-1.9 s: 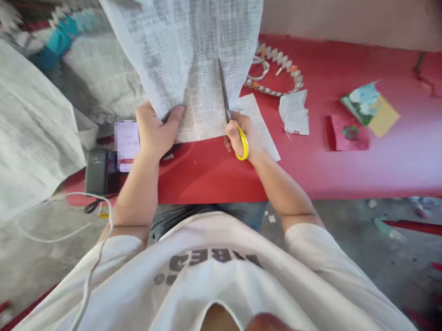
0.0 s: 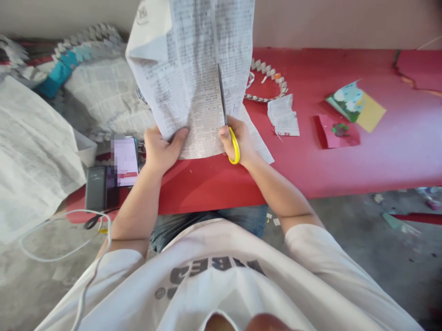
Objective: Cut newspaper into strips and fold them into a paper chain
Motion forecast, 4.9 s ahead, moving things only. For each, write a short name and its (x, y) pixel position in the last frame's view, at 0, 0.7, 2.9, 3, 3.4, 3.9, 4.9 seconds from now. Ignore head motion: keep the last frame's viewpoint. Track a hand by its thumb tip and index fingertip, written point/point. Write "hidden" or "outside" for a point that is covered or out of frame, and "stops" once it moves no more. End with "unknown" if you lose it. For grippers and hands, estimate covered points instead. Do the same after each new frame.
yellow-handled scissors: (227, 122) (232, 116) (253, 101) (257, 100) (279, 89) (213, 139) (204, 147)
newspaper sheet: (193, 78) (202, 79) (216, 98) (217, 102) (204, 97) (119, 65) (144, 79)
left hand: (185, 132)/(173, 141) (188, 134)/(178, 140) (200, 145)/(195, 136) (200, 146)/(195, 136) (188, 130)/(190, 128) (139, 112)/(143, 106) (147, 109)/(158, 114)
right hand: (220, 126)/(219, 135) (225, 121)/(225, 131) (248, 102)/(235, 111) (253, 98)/(240, 115) (295, 76)/(263, 104) (213, 152)/(209, 149) (196, 155)/(205, 157)

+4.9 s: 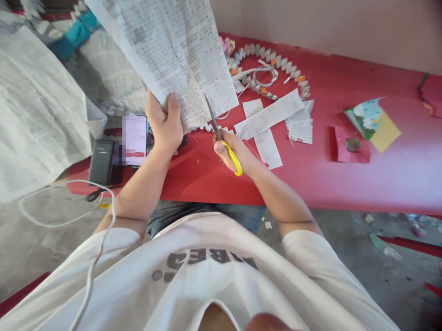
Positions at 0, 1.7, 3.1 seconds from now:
newspaper sheet: (173, 53) hidden (190, 62)

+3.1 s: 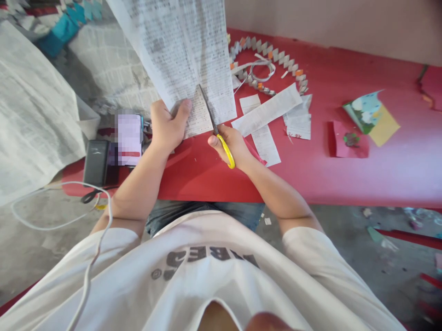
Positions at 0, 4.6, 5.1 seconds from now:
newspaper sheet: (183, 57) (200, 76) (203, 82)
left hand: (189, 101)/(184, 105) (187, 103)/(179, 112) (192, 106)/(185, 118)
right hand: (205, 138)/(217, 142) (201, 144)/(209, 148) unknown

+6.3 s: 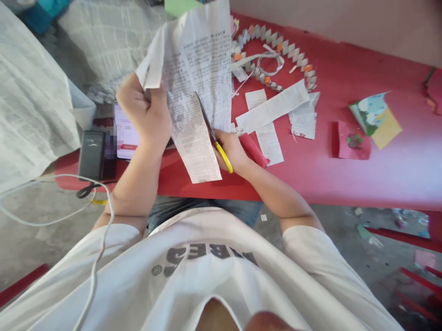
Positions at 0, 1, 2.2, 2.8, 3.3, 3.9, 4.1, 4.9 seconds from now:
yellow-handled scissors: (213, 137) (211, 137) (219, 136) (222, 133) (222, 131) (230, 127) (231, 127) (246, 108)
newspaper sheet: (193, 85) (196, 91) (206, 105) (209, 111) (208, 115) (210, 134) (212, 134) (207, 124)
left hand: (158, 71)/(158, 97) (168, 78)/(165, 97) (201, 100)/(180, 108) (204, 105)/(184, 114) (203, 105)/(187, 116) (209, 119)/(196, 122) (210, 119)/(199, 122) (193, 93)/(179, 119)
right hand: (201, 147)/(209, 147) (199, 148)/(211, 147) (202, 144)/(205, 139) (208, 138)/(213, 141) (205, 141)/(212, 140) (212, 135)/(217, 129) (215, 132)/(218, 131) (230, 112)/(231, 122)

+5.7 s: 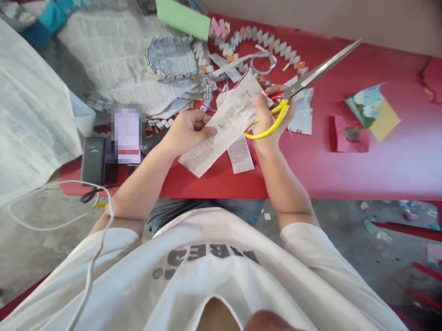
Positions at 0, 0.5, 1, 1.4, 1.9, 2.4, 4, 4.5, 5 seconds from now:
yellow-handled scissors: (289, 95) (319, 86) (317, 84) (325, 92) (307, 85) (244, 106) (239, 115) hidden hidden
newspaper sheet: (224, 124) (246, 101) (218, 71) (210, 31) (230, 41) (232, 35) hidden hidden hidden
printed newspaper strip: (238, 149) (238, 149) (238, 149) (238, 149) (238, 149) (242, 127) (225, 74) (224, 80) (225, 78)
left hand: (216, 136)/(209, 128) (208, 122)/(203, 128) (191, 101)/(194, 97) (205, 79)/(206, 69) (234, 99)/(230, 80) (226, 128)/(222, 117) (201, 116)/(201, 110) stops
right hand: (256, 99)/(255, 90) (294, 84)/(291, 75) (301, 83)/(307, 83) (321, 97)/(328, 94) (297, 86)/(308, 85) (232, 114)/(243, 105) (241, 126)/(233, 126) unknown

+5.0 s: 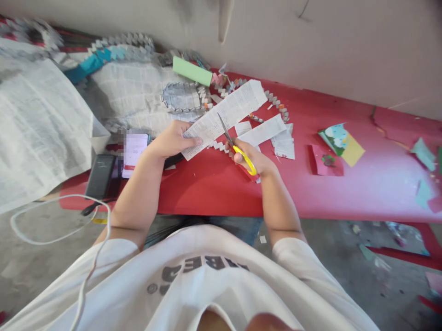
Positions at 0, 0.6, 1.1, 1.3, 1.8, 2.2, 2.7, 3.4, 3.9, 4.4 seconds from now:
yellow-handled scissors: hidden (232, 145) (230, 145) (231, 146) (230, 149) (237, 164) (237, 158) (272, 121) (276, 120) (257, 136)
printed newspaper strip: (222, 119) (222, 120) (219, 121) (216, 124) (198, 143) (208, 148) (205, 151) (234, 133) (240, 129) (225, 143)
left hand: (203, 143)/(203, 137) (203, 144)/(202, 139) (202, 145)/(200, 140) (201, 145)/(199, 140) (202, 148)/(202, 141) (205, 165)/(200, 157) (207, 149)/(202, 150) (212, 151)/(215, 144) (213, 162)/(217, 147) (214, 135)/(215, 140)

